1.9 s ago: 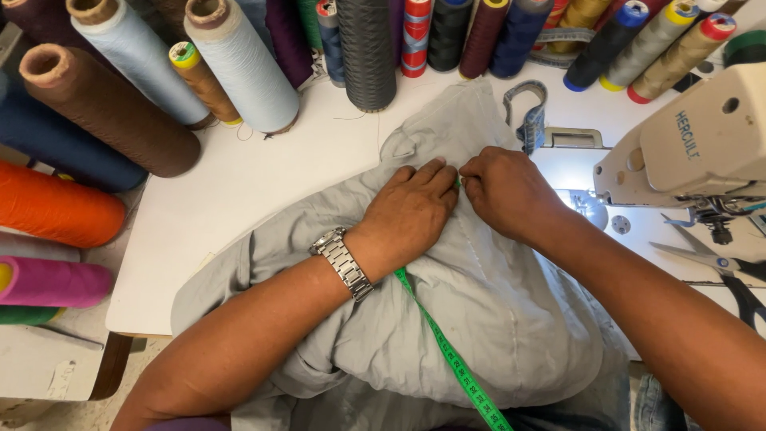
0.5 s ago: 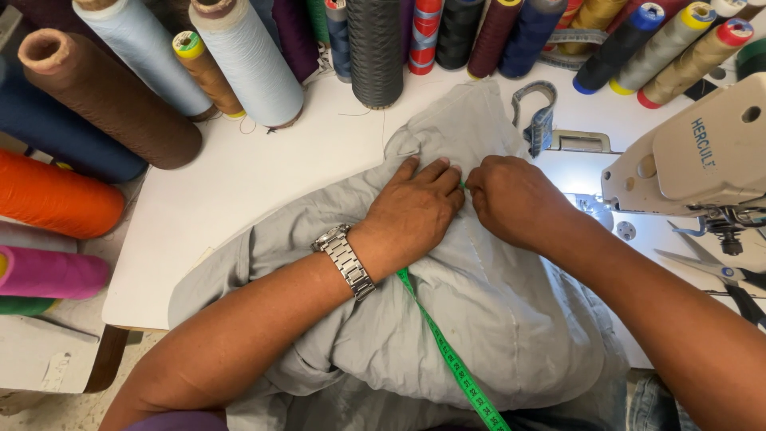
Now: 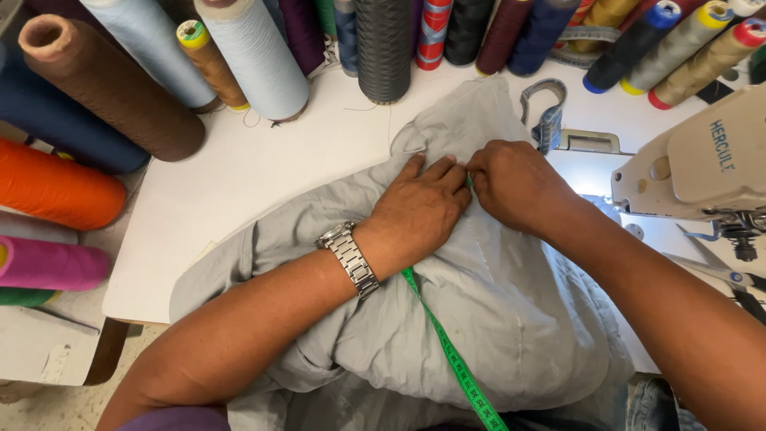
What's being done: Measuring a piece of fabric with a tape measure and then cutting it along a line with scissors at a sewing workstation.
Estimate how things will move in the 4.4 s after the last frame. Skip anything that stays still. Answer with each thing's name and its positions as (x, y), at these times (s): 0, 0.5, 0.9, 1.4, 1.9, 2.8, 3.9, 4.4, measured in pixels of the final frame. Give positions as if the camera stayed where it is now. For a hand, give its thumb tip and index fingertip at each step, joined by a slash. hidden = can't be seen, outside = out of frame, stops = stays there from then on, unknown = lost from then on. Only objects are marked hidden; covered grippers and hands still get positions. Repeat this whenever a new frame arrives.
light gray fabric: (469, 291) (470, 297) (470, 289) (475, 317) (457, 314) (462, 306) (453, 308) (448, 310)
green tape measure: (448, 345) (447, 348) (442, 335) (430, 337) (421, 329) (420, 313) (417, 315) (421, 335)
white tailor's chalk: hidden hidden (504, 180) (513, 255) (484, 197) (483, 210) (488, 194) (485, 164)
left hand: (460, 202)/(462, 196) (462, 202)/(463, 197) (452, 192)/(454, 188) (442, 230)/(444, 235) (450, 210)/(454, 208) (451, 171)/(447, 174) (454, 183)/(462, 186) (458, 193)/(458, 192)
right hand: (480, 173)/(474, 184) (493, 201)/(487, 215) (512, 185)/(503, 173) (528, 262)/(517, 254) (496, 196)/(485, 190) (490, 211)/(482, 207) (498, 193)/(491, 187) (494, 163)/(486, 159)

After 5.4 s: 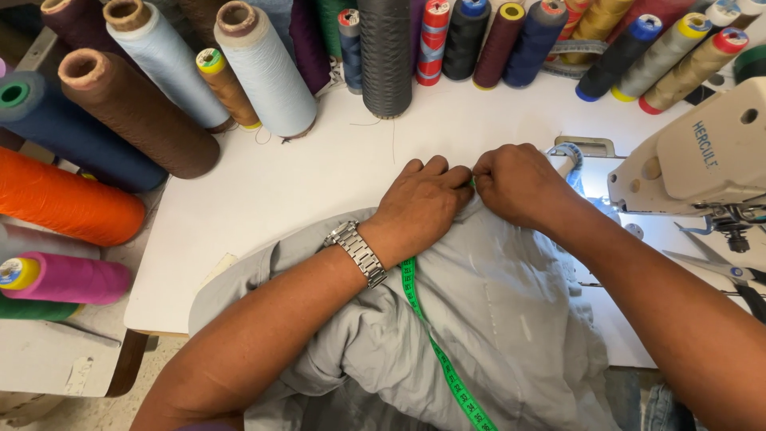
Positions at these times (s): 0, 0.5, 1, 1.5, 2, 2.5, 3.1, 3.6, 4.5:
light gray fabric: (455, 309) (452, 307) (452, 306) (453, 304) (454, 306) (453, 305) (455, 301) (455, 301) (402, 313)
green tape measure: (431, 336) (429, 334) (431, 335) (431, 334) (431, 335) (429, 336) (414, 327) (456, 312) outside
white tailor's chalk: hidden hidden (481, 168) hidden hidden hidden hidden (681, 280) (681, 280)
left hand: (458, 197)/(459, 202) (457, 198)/(457, 203) (460, 200)/(459, 204) (461, 198)/(459, 204) (460, 197)/(458, 203) (460, 198)/(458, 203) (436, 170)/(473, 149) (439, 133)/(469, 119) (180, 338)/(160, 332)
right hand: (488, 177)/(478, 187) (486, 165)/(477, 176) (491, 169)/(483, 169) (485, 168)/(478, 178) (489, 174)/(481, 187) (484, 165)/(476, 173) (614, 283)/(610, 272) (572, 303)/(572, 282) (459, 255)/(461, 206)

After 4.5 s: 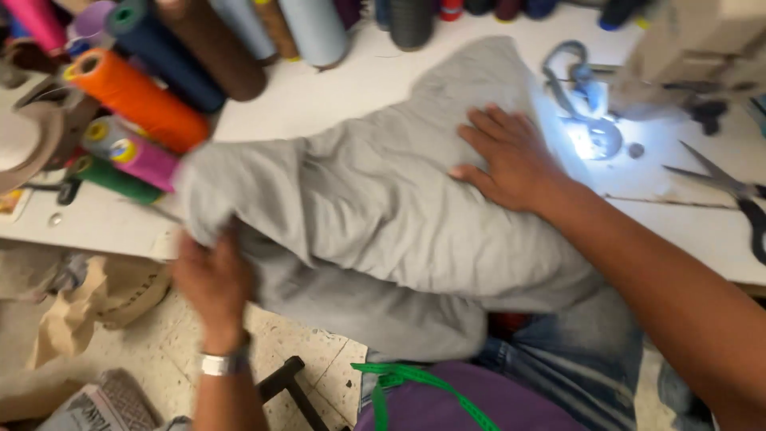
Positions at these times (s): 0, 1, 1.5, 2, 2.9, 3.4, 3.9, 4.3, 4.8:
light gray fabric: (395, 204) (401, 166) (408, 133) (418, 129) (442, 126) (433, 129) (438, 129) (445, 134) (444, 137)
black-handled scissors: (736, 188) (736, 188) (736, 188) (736, 188) (712, 180) (724, 192) (635, 287) (557, 371) (538, 341)
left hand: (218, 200)/(204, 195) (446, 108)/(428, 83) (520, 169)/(522, 150) (506, 152)/(533, 136) (528, 267)/(518, 230) (522, 238)/(507, 249) (534, 237)/(518, 244) (542, 244)/(526, 244) (539, 246)/(536, 243)
right hand: (448, 159)/(455, 118) (513, 177)/(514, 153) (536, 225)/(544, 189) (546, 248)/(539, 240) (758, 218)/(750, 184) outside unknown

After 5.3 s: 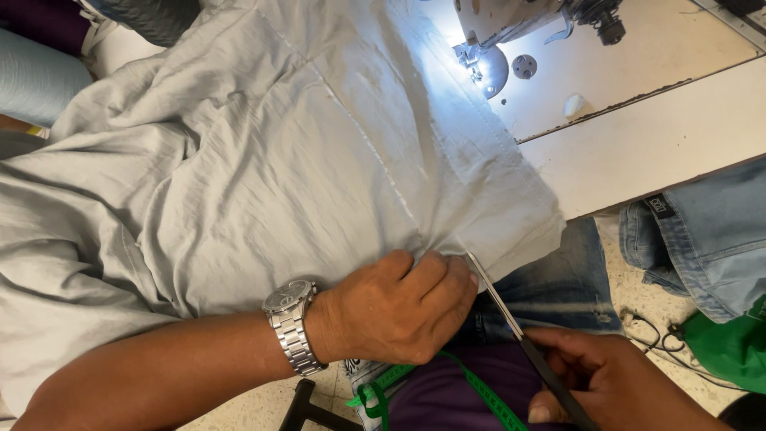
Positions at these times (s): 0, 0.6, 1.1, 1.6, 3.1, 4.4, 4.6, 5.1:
light gray fabric: (281, 192) (284, 190) (286, 189) (285, 185) (286, 186) (276, 184) (275, 186) (271, 176)
black-handled scissors: (515, 329) (513, 329) (515, 325) (529, 340) (500, 291) (486, 255) (490, 259) (489, 263)
left hand: (470, 285)/(470, 279) (471, 290)/(471, 284) (471, 287)/(470, 283) (469, 281)/(472, 275) (474, 294)/(471, 291) (467, 306)/(473, 300) (466, 308)/(469, 303) (414, 226)/(430, 206)
right hand: (524, 405)/(511, 334) (521, 393)/(513, 337) (520, 396)/(511, 339) (541, 404)/(520, 344) (499, 359)/(491, 312) (493, 331)/(485, 290) (500, 335)/(491, 290) (495, 331)/(485, 296)

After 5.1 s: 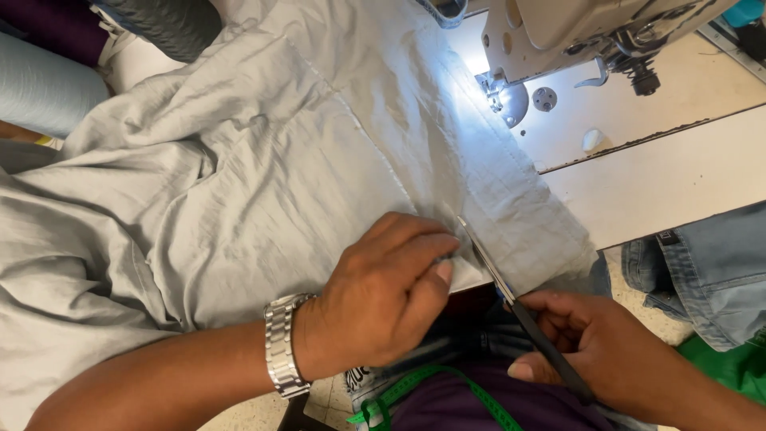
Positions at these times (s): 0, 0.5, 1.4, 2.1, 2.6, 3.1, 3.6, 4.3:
light gray fabric: (297, 204) (291, 206) (286, 205) (285, 207) (295, 208) (295, 217) stops
black-handled scissors: (507, 296) (503, 292) (495, 281) (492, 290) (509, 324) (512, 333) (513, 327) (498, 300)
left hand: (438, 260)/(453, 238) (468, 268)/(452, 196) (466, 289)/(456, 187) (464, 321)/(449, 197) (469, 314)/(465, 271) (463, 305)/(469, 292) (462, 309)/(470, 295) (467, 322)/(475, 305)
right hand: (506, 360)/(495, 322) (504, 357)/(495, 319) (492, 349)/(485, 309) (494, 361)/(487, 316) (507, 393)/(503, 344) (511, 397)/(513, 341) (512, 391)/(510, 341) (500, 375)/(494, 325)

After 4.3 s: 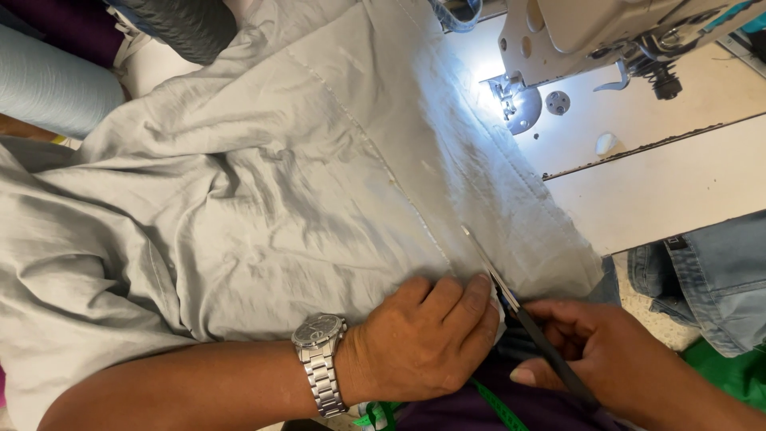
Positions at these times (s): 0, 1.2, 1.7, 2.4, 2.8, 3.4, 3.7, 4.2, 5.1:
light gray fabric: (309, 215) (303, 217) (299, 215) (300, 218) (298, 220) (301, 221) (297, 223) stops
black-handled scissors: (511, 300) (501, 283) (506, 286) (513, 294) (519, 298) (515, 293) (510, 285) (507, 275) (495, 270)
left hand: (487, 320)/(494, 303) (490, 334)/(496, 313) (485, 337)/(491, 322) (486, 341)/(491, 326) (485, 345)/(490, 332) (490, 358)/(493, 339) (494, 358)/(489, 345) (489, 361)/(483, 358) (487, 365)/(483, 365)
right hand: (514, 376)/(506, 325) (500, 359)/(507, 314) (510, 365)/(516, 313) (512, 372)/(517, 314) (520, 373)/(524, 319) (512, 366)/(516, 317) (507, 360)/(513, 316) (500, 351)/(513, 309) (493, 346)/(508, 304)

